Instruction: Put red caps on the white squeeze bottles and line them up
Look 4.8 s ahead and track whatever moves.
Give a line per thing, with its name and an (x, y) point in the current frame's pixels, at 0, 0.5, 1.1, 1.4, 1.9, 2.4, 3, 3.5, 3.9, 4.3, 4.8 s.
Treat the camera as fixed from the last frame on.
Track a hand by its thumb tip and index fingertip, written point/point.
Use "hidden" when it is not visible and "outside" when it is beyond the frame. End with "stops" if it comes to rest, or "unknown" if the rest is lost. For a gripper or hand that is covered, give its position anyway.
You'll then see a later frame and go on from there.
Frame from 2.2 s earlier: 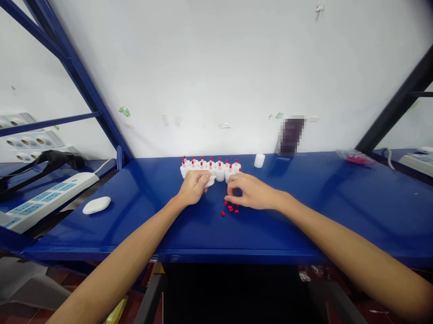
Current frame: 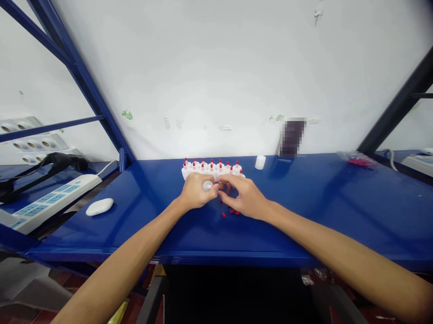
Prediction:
small red cap: (222, 200) (222, 200) (222, 200) (222, 200) (222, 200) hidden hidden (219, 183) hidden hidden hidden
left hand: (220, 185)/(212, 193) (214, 176)/(205, 191) (208, 176)/(209, 191) (212, 178)/(210, 193) (215, 178)/(209, 191) (213, 175)/(211, 190) (211, 173)/(209, 188) (216, 176)/(212, 192) (225, 185)/(217, 193) (223, 187)/(218, 194) (212, 182)/(206, 190)
right hand: (223, 193)/(216, 184) (247, 161)/(244, 158) (245, 168)/(237, 164) (244, 167)/(239, 167) (242, 171)/(238, 166) (222, 201)/(220, 199) (214, 212)/(212, 206) (222, 186)/(220, 187) (223, 191)/(220, 190) (224, 191)/(221, 191) (227, 186)/(219, 176)

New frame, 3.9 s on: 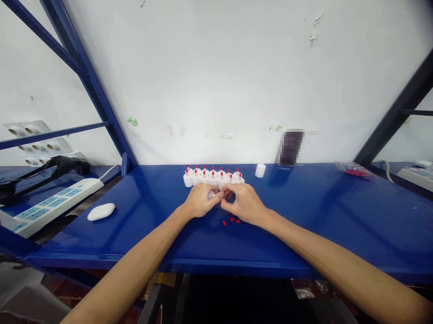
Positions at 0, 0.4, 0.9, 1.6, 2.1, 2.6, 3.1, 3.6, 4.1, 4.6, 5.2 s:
bunch of white nozzle lids: (212, 194) (214, 196) (205, 191) (216, 193) (213, 194) (212, 195) (210, 194) (214, 197) (205, 191) (210, 186) hidden
small red cap: hidden hidden hidden hidden hidden (229, 212) (224, 188) hidden hidden hidden (211, 187)
left hand: (226, 193)/(218, 201) (224, 195)/(219, 202) (213, 190)/(207, 198) (217, 184)/(214, 188) (219, 194)/(218, 194) (213, 193)/(214, 190) (218, 193)/(219, 197) (226, 198)/(224, 197) (210, 195)/(212, 182) (218, 192)/(217, 180) (193, 176)/(196, 177)
right hand: (224, 199)/(222, 198) (225, 200)/(222, 199) (229, 194)/(221, 184) (224, 191)/(222, 192) (230, 191)/(226, 194) (228, 215)/(230, 214) (225, 192)/(225, 191) (222, 199)/(215, 201) (229, 194)/(220, 186) (211, 196)/(208, 197) (219, 187)/(214, 185)

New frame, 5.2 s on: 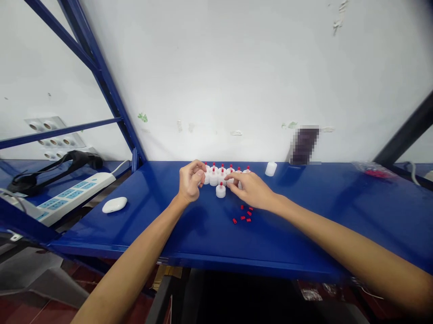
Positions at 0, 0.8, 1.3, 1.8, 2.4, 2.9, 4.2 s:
left hand: (204, 171)/(205, 173) (218, 179)/(220, 184) (220, 192)/(221, 188) (215, 193)/(219, 180) (224, 187)/(226, 181) (213, 175)/(209, 184) (205, 172)/(217, 173)
right hand: (229, 184)/(223, 181) (240, 202)/(239, 205) (220, 195)/(215, 195) (230, 192)/(222, 186) (219, 191)/(215, 192) (224, 177)/(220, 173) (214, 192)/(198, 178)

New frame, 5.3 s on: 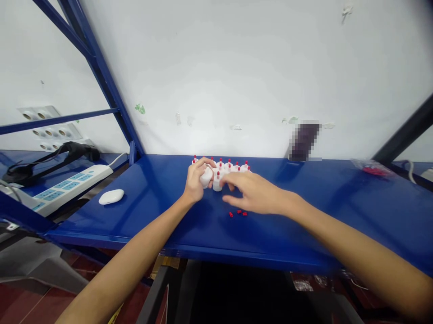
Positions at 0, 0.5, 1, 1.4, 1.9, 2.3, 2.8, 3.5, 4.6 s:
bunch of white nozzle lids: (206, 176) (207, 177) (214, 183) (221, 181) (208, 180) (214, 186) (205, 176) hidden hidden
small red cap: (231, 214) (224, 190) (222, 179) (228, 179) (231, 181) (232, 183) (234, 184) hidden hidden
left hand: (207, 168)/(215, 170) (204, 167)/(214, 179) (214, 175)/(215, 188) (220, 177)/(229, 178) (221, 178)/(215, 186) (227, 186)/(219, 192) (214, 171)/(210, 183) (229, 182)/(221, 201) (227, 185)/(216, 196)
right hand: (224, 199)/(220, 191) (225, 197)/(222, 196) (222, 184)/(222, 183) (229, 181)/(227, 182) (229, 186)/(222, 175) (228, 191)/(222, 185) (235, 188)/(228, 183) (233, 193)/(235, 196) (230, 190)/(230, 188)

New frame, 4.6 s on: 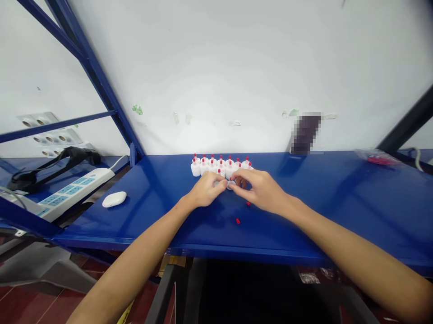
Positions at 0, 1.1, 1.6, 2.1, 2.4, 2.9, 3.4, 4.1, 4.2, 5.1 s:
small red cap: (237, 221) (237, 221) (237, 221) (234, 208) (232, 200) (229, 188) hidden hidden hidden hidden
left hand: (229, 182)/(218, 194) (223, 168)/(221, 183) (224, 170)/(226, 179) (223, 172)/(228, 180) (232, 181)/(238, 176) (231, 179)/(235, 176) (233, 190)/(236, 178) (233, 187)/(232, 174) (231, 183)/(231, 172) (216, 172)/(218, 185)
right hand: (232, 187)/(232, 184) (236, 174)/(232, 173) (238, 180)/(229, 176) (232, 219)/(233, 219) (229, 195)/(230, 194) (231, 192)/(230, 192) (230, 193)/(224, 185) (226, 191)/(222, 191) (229, 184)/(224, 185) (242, 191)/(243, 191)

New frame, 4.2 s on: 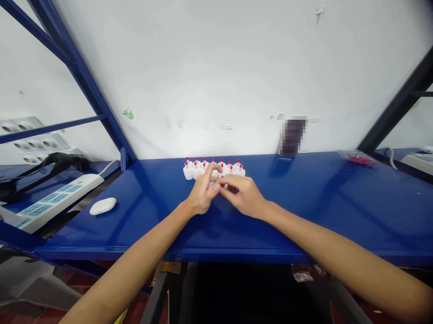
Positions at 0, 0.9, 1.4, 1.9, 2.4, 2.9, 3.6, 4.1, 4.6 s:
bunch of white nozzle lids: (213, 184) hidden hidden (212, 193) (213, 194) (212, 190) (217, 181) (213, 180) hidden
small red cap: hidden (240, 205) (238, 202) (216, 187) (219, 186) hidden hidden (234, 183) hidden
left hand: (220, 185)/(222, 175) (206, 175)/(209, 188) (213, 178)/(213, 194) (216, 175)/(223, 181) (220, 182)/(222, 180) (218, 186)/(216, 177) (223, 183)/(225, 178) (217, 178)/(221, 174) (221, 190)/(222, 171)
right hand: (219, 187)/(215, 187) (233, 193)/(234, 193) (245, 204)/(242, 208) (218, 189)/(217, 189) (216, 191)/(215, 189) (217, 191)/(214, 187) (221, 190)/(216, 191) (236, 180)/(231, 178) (217, 193)/(217, 187)

